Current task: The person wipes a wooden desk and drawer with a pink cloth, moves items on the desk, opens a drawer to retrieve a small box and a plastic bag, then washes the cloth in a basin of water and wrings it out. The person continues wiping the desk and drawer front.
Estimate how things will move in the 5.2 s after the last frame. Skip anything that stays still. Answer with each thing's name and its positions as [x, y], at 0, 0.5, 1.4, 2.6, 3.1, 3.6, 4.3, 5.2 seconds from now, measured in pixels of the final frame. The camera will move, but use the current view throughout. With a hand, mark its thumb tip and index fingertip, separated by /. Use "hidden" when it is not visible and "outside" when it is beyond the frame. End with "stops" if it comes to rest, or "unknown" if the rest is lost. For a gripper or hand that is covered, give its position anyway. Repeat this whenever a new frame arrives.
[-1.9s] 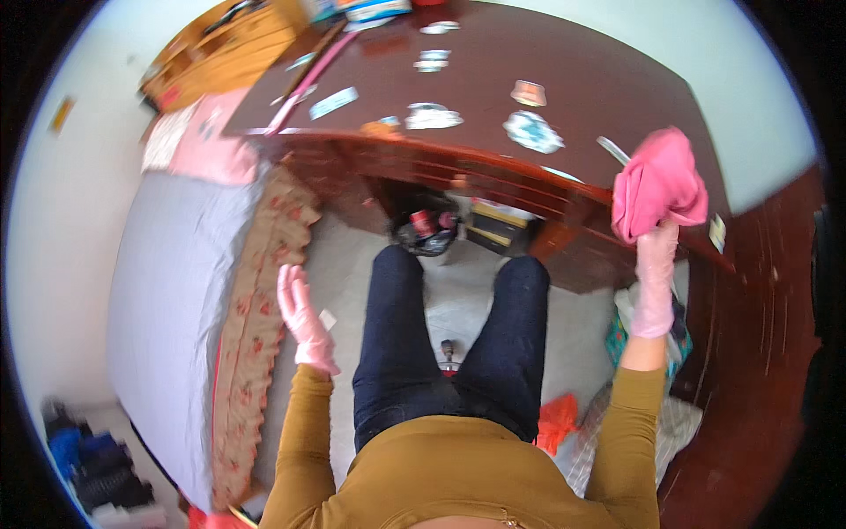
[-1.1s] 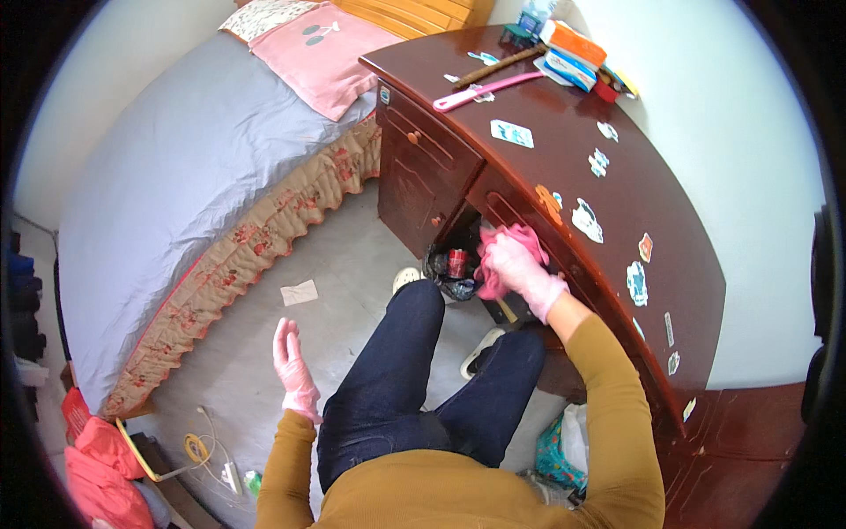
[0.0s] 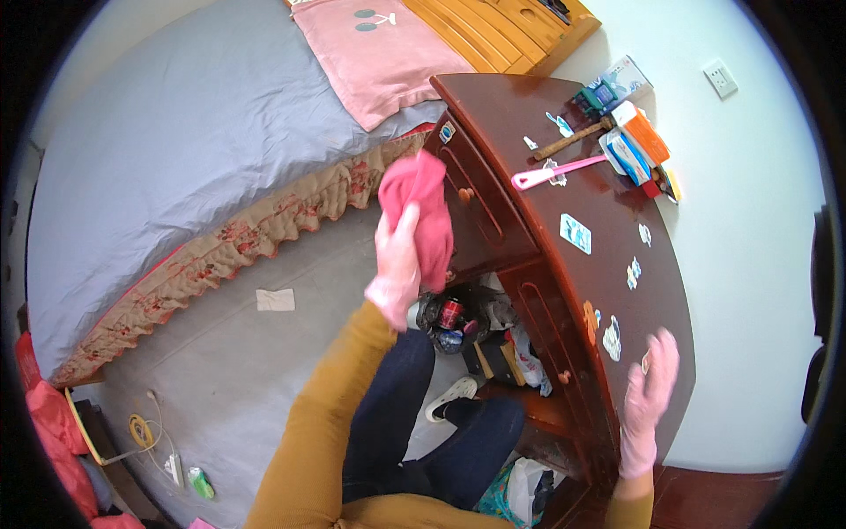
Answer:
pink cloth: [418, 212] [440, 216] [454, 246] [558, 397] [579, 485] [606, 483] [614, 360] [577, 464]
left hand: [415, 203]/[413, 183] [455, 224]/[450, 212] [460, 252]/[458, 237] [578, 426]/[588, 408] [551, 479]/[558, 460] [341, 377]/[347, 359] [389, 392]/[392, 376] [266, 383]/[270, 363]
right hand: [642, 367]/[653, 340] [633, 417]/[639, 400] [635, 408]/[640, 392] [630, 397]/[644, 380] [586, 482]/[618, 475] [617, 481]/[627, 474] [620, 341]/[606, 318] [582, 452]/[586, 464]

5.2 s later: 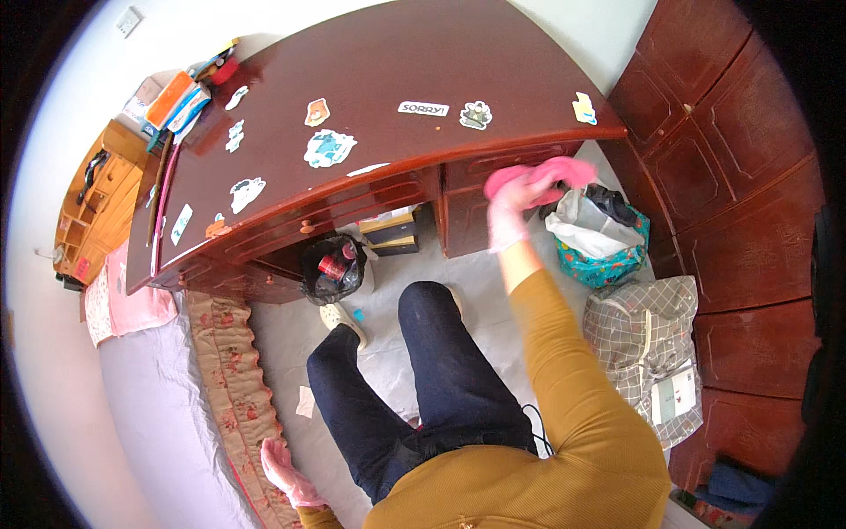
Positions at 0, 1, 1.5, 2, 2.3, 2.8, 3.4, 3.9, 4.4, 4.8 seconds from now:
pink cloth: [539, 180] [391, 284] [322, 325] [218, 425] [222, 500] outside outside outside outside outside
red round rolling stool: hidden hidden [431, 507] [466, 479] [469, 461] [469, 428] [469, 428] [469, 428] [469, 428] hidden
left hand: [264, 452]/[266, 441] [303, 452]/[309, 446] [358, 500]/[369, 496] [415, 494]/[421, 484] [428, 516]/[431, 504] [443, 437]/[441, 423] [418, 423]/[409, 412] outside outside unknown
right hand: [523, 169]/[548, 166] [381, 273]/[378, 258] [291, 314]/[297, 301] [196, 413]/[201, 406] [199, 493]/[207, 488] outside outside outside unknown

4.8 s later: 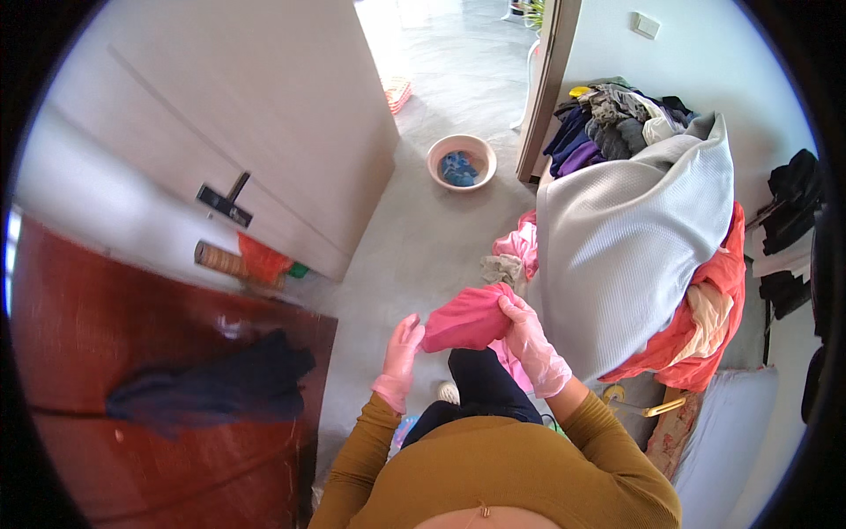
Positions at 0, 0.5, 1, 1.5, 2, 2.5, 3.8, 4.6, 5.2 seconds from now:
pink cloth: [467, 319] [489, 201] [484, 154] [477, 169] [477, 178] [476, 175] [474, 179] [470, 170] [468, 160]
left hand: [418, 326]/[420, 315] [366, 245]/[371, 250] [397, 163]/[399, 170] [445, 173]/[445, 179] [459, 179]/[460, 187] [477, 178]/[482, 180] [466, 175]/[469, 189] [458, 175]/[460, 190] [468, 162]/[472, 165]
right hand: [501, 296]/[493, 288] [504, 190]/[506, 188] [491, 149]/[494, 152] [485, 177]/[484, 173] [477, 180]/[476, 179] [479, 175]/[485, 177] [480, 186]/[480, 182] [475, 184]/[476, 172] [464, 170]/[469, 169]

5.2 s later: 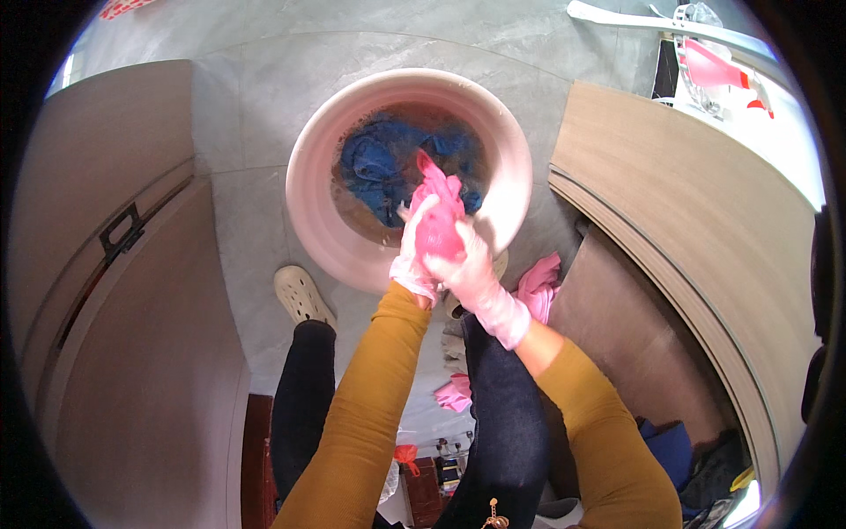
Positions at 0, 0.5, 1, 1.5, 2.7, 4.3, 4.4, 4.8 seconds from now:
pink cloth: [438, 214] [435, 170] [440, 199] [396, 179] [315, 289] [457, 269] [458, 270] [483, 341]
blue cloth: [391, 159] [391, 159] [391, 159] [391, 159] [411, 169] [442, 177] stops
left hand: [433, 197]/[442, 179] [417, 196]/[416, 198] [427, 197]/[445, 191] [392, 205]/[396, 215] [320, 326]/[312, 308] [442, 262]/[452, 238] [447, 264]/[456, 240] [449, 277]/[484, 255]
right hand: [424, 260]/[437, 227] [453, 147]/[460, 130] [445, 185]/[456, 172] [425, 180]/[430, 171] [437, 185]/[438, 173] [461, 207]/[460, 205] [460, 203]/[456, 201] [532, 283]/[471, 260]

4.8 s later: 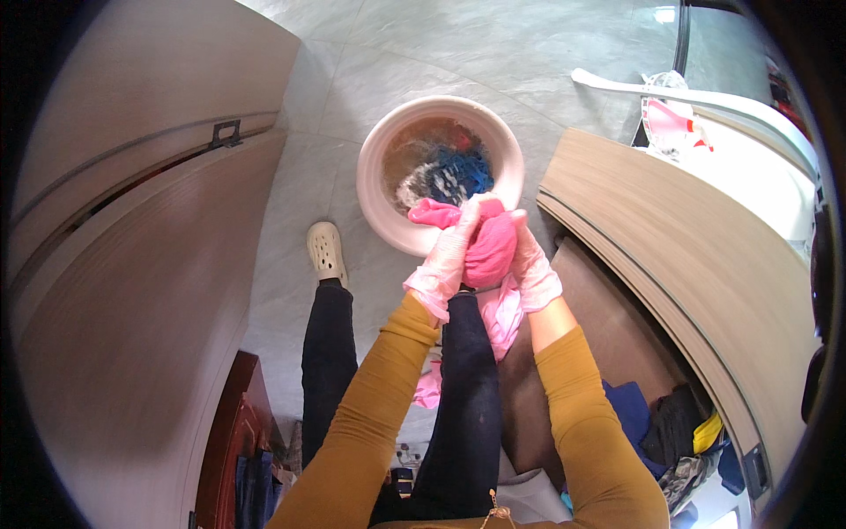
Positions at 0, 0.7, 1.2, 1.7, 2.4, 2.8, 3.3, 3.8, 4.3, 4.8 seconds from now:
pink cloth: [481, 241] [460, 249] [483, 259] [484, 287] [499, 272] [500, 270] [549, 343] [575, 359] [578, 402] [584, 485]
left hand: [466, 201]/[485, 203] [458, 229]/[468, 215] [490, 252]/[490, 223] [491, 270]/[485, 235] [484, 255]/[483, 243] [498, 244]/[489, 223] [578, 334]/[593, 322] [607, 373]/[621, 366] [610, 433]/[627, 435] [644, 476]/[653, 442]
right hand: [511, 210]/[477, 202] [449, 276]/[471, 241] [498, 232]/[498, 225] [507, 242]/[481, 234] [509, 259]/[515, 248] [526, 246]/[520, 234] [561, 287]/[536, 288] [558, 305]/[543, 292] [574, 331]/[552, 317] [673, 467]/[668, 408]

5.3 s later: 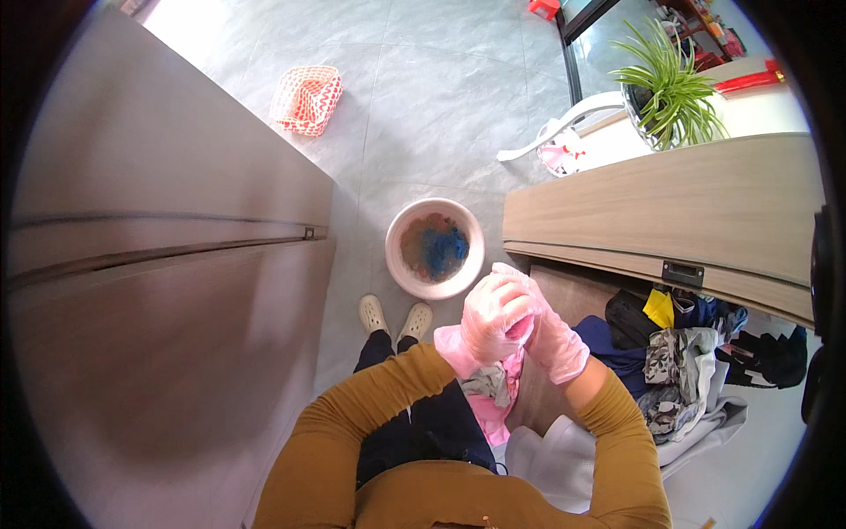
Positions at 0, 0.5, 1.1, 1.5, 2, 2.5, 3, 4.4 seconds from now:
pink cloth: [517, 323] [482, 264] [498, 141] [425, 8] outside outside outside [139, 17]
left hand: [530, 318]/[534, 308] [484, 251]/[484, 238] [509, 127]/[494, 103] outside outside outside outside [129, 25]/[133, 27]
right hand: [502, 293]/[492, 281] [505, 239]/[471, 237] [521, 139]/[503, 131] [437, 21]/[442, 15] outside outside outside outside

